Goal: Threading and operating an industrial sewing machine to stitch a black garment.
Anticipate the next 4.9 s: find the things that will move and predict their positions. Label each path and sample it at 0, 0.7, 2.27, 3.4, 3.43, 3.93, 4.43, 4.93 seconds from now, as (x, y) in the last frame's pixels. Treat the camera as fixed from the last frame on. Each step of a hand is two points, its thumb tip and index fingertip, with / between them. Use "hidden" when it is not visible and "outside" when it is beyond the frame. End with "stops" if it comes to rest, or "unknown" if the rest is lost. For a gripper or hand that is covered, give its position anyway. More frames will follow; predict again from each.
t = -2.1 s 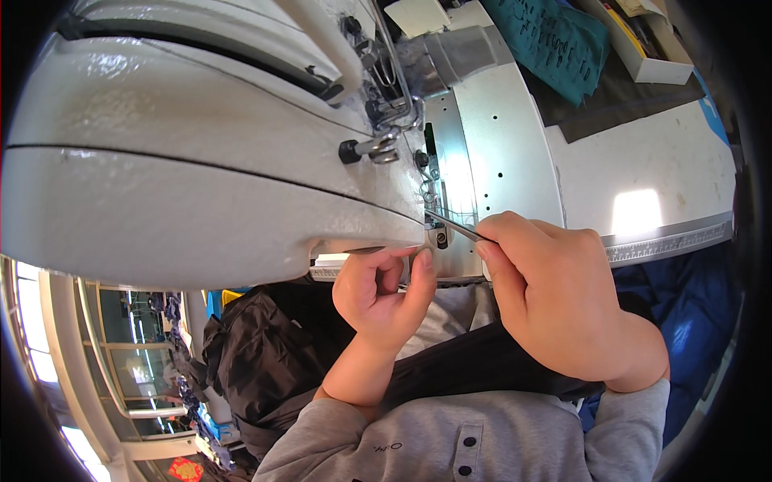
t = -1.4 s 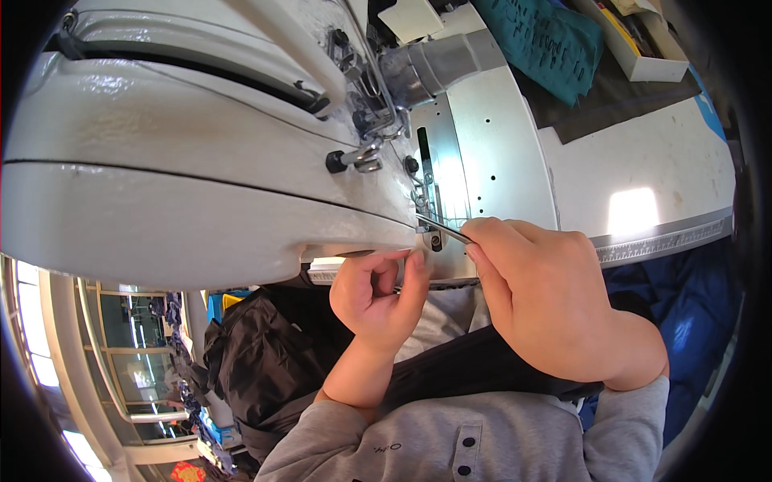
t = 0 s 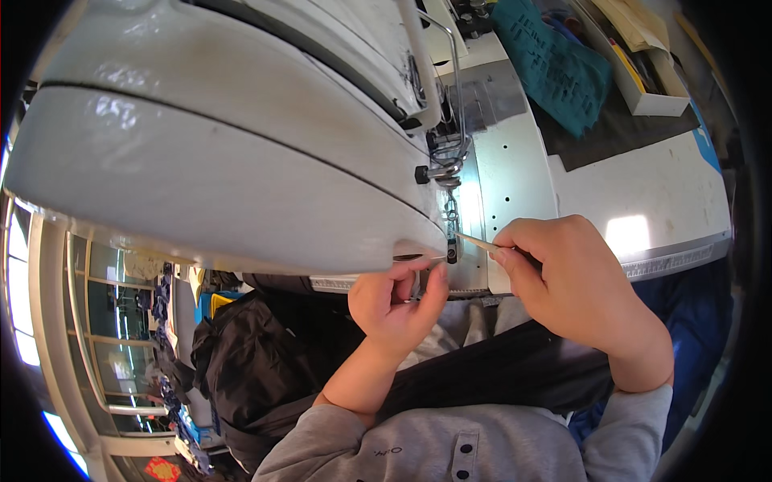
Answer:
left hand: (436, 265)/(419, 265) (436, 265)/(419, 265) (439, 263)/(422, 265) (437, 256)/(421, 256) (437, 256)/(421, 255) (439, 257)/(427, 256) (439, 259)/(429, 255) (440, 256)/(425, 246)
right hand: (509, 254)/(517, 263) (505, 243)/(511, 248) (506, 247)/(519, 259) (503, 250)/(515, 258) (503, 250)/(515, 259) (506, 248)/(518, 264) stops

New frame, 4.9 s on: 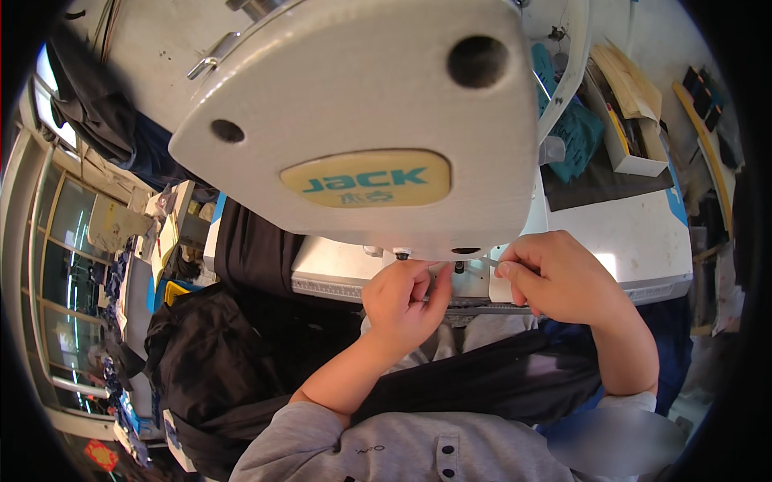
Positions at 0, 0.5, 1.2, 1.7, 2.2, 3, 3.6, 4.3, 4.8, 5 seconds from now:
metal tweezers: (492, 263) (491, 259) (514, 270) (452, 274) (464, 337) (660, 137) (662, 150) (662, 150) hidden hidden
black garment: (486, 381) (486, 381) (486, 381) (486, 381) (486, 381) (486, 381) (486, 381) (476, 383) (424, 422) (383, 453)
left hand: (443, 268)/(437, 256) (443, 269)/(438, 262) (444, 269)/(443, 258) (420, 270)/(408, 270) (446, 276)/(445, 265) (445, 285)/(445, 279) (449, 355)/(449, 333) (372, 385)/(387, 367) (431, 371)/(433, 377) (394, 397)/(374, 391)
right hand: (507, 269)/(514, 282) (505, 266)/(508, 280) (520, 281)/(527, 272) (469, 272)/(471, 259) (472, 309)/(475, 305) (667, 146)/(665, 148) (675, 129)/(679, 136) (545, 420)/(539, 417) (523, 454)/(515, 434) (463, 452)/(457, 409)

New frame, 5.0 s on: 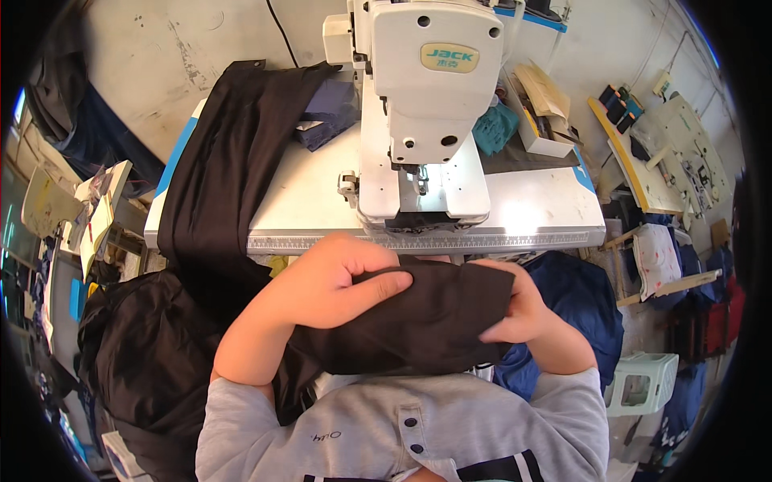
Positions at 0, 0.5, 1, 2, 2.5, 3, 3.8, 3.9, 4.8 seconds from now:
black garment: (416, 319) (382, 278) (378, 247) (370, 249) (373, 251) (375, 255) (377, 258) (373, 259) (371, 262)
left hand: (404, 273)/(377, 285) (345, 230)/(336, 242) (376, 176)/(369, 168) (372, 168)/(368, 137) (370, 165)/(366, 138) (366, 167)/(366, 139) (365, 168)/(363, 142) (364, 163)/(361, 147) (374, 168)/(360, 161)
right hand: (468, 336)/(446, 303) (414, 243)/(418, 235) (429, 216)/(446, 197) (433, 216)/(463, 199) (430, 214)/(454, 194) (432, 215)/(453, 192) (427, 213)/(476, 201) (430, 211)/(458, 184) (433, 212)/(445, 177)

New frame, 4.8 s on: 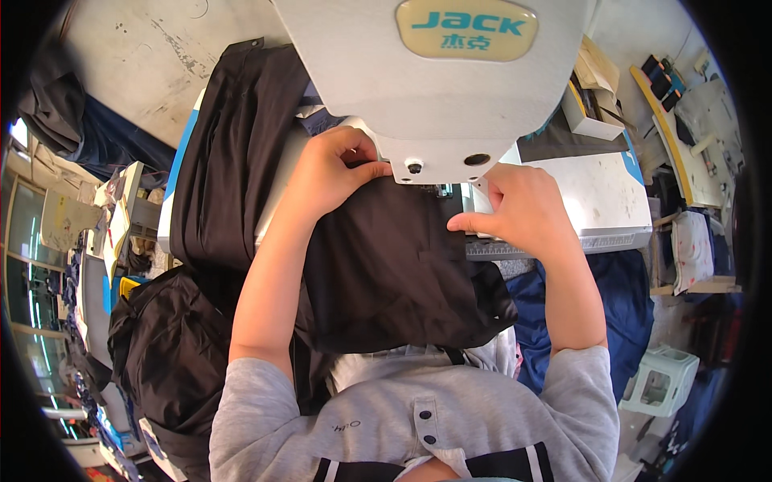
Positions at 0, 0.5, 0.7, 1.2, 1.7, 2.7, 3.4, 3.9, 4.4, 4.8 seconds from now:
black garment: (388, 271) (387, 269) (387, 270) (394, 270) (403, 265) (420, 279) (526, 364) (388, 364) stops
left hand: (386, 165)/(368, 159) (389, 175)/(369, 166) (387, 180)/(369, 170) (383, 181)/(369, 171) (315, 28)/outside (377, 67)/outside (397, 338)/(415, 253) (451, 366)/(467, 346) (440, 361)/(456, 342) (416, 285)/(421, 269)
right hand: (457, 227)/(475, 176) (457, 235)/(477, 182) (459, 239)/(476, 187) (455, 243)/(485, 196) (455, 232)/(468, 179) (451, 232)/(470, 197) (631, 370)/(622, 334) (438, 211)/(451, 213) (440, 199)/(456, 200) (451, 202)/(462, 207)

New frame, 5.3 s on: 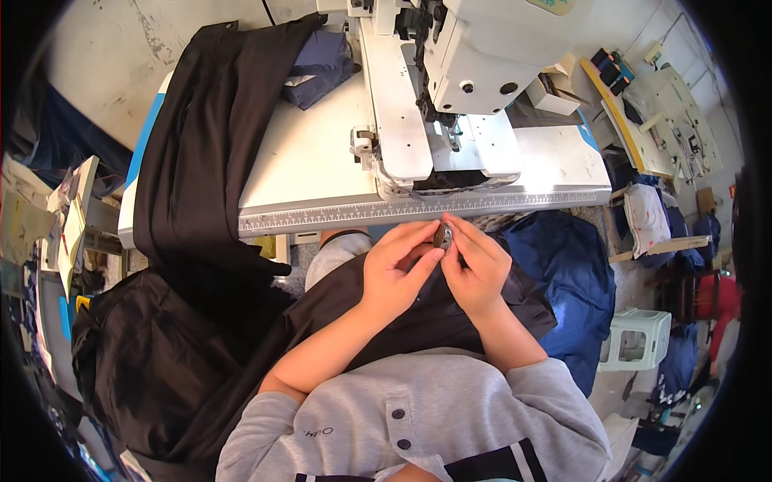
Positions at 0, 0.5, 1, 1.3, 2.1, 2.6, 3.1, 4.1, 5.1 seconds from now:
metal bobbin case: (443, 236) (439, 251) (438, 251) (438, 248) (438, 249) (432, 254) (448, 170) hidden hidden
left hand: (436, 254)/(437, 223) (432, 266)/(436, 235) (430, 267)/(435, 234) (430, 264)/(434, 233) (429, 263)/(426, 228) (420, 263)/(417, 224) (409, 226)/(408, 206) (500, 467)/(517, 462) unknown
right hand: (452, 237)/(452, 220) (466, 244)/(469, 241) (507, 227)/(504, 226) (516, 222)/(509, 223) (551, 213)/(542, 214) (530, 220)/(530, 211) (445, 180)/(454, 173) (443, 165)/(441, 175) outside

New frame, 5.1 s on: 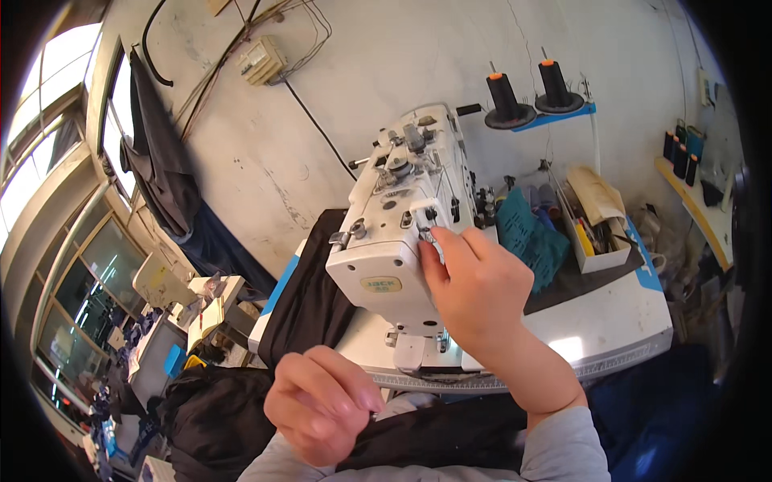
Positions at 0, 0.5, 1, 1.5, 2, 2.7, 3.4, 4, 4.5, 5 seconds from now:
black thread snips: hidden hidden hidden hidden hidden (469, 304) (496, 319) (486, 371) (618, 277) hidden
black sewing thread: (427, 239) (445, 276) (455, 291) (434, 267) (436, 266) (435, 266) (458, 370) (458, 359) (474, 346) (481, 325)
left hand: (303, 435)/(333, 423) (355, 285)/(353, 267) (423, 286)/(445, 269) (416, 280)/(428, 270) (416, 275)/(430, 266) (417, 269)/(428, 266) (452, 380)/(454, 381) (451, 352)/(454, 344) (464, 345)/(469, 346) (467, 323)/(478, 325)
right hand: (434, 249)/(439, 237) (454, 287)/(457, 280) (457, 317)/(460, 306) (624, 218)/(629, 221) (605, 234)/(607, 234) (468, 323)/(471, 283) (465, 329)/(457, 321) (453, 380)/(455, 384) (612, 276)/(616, 271) (558, 242)/(565, 237)

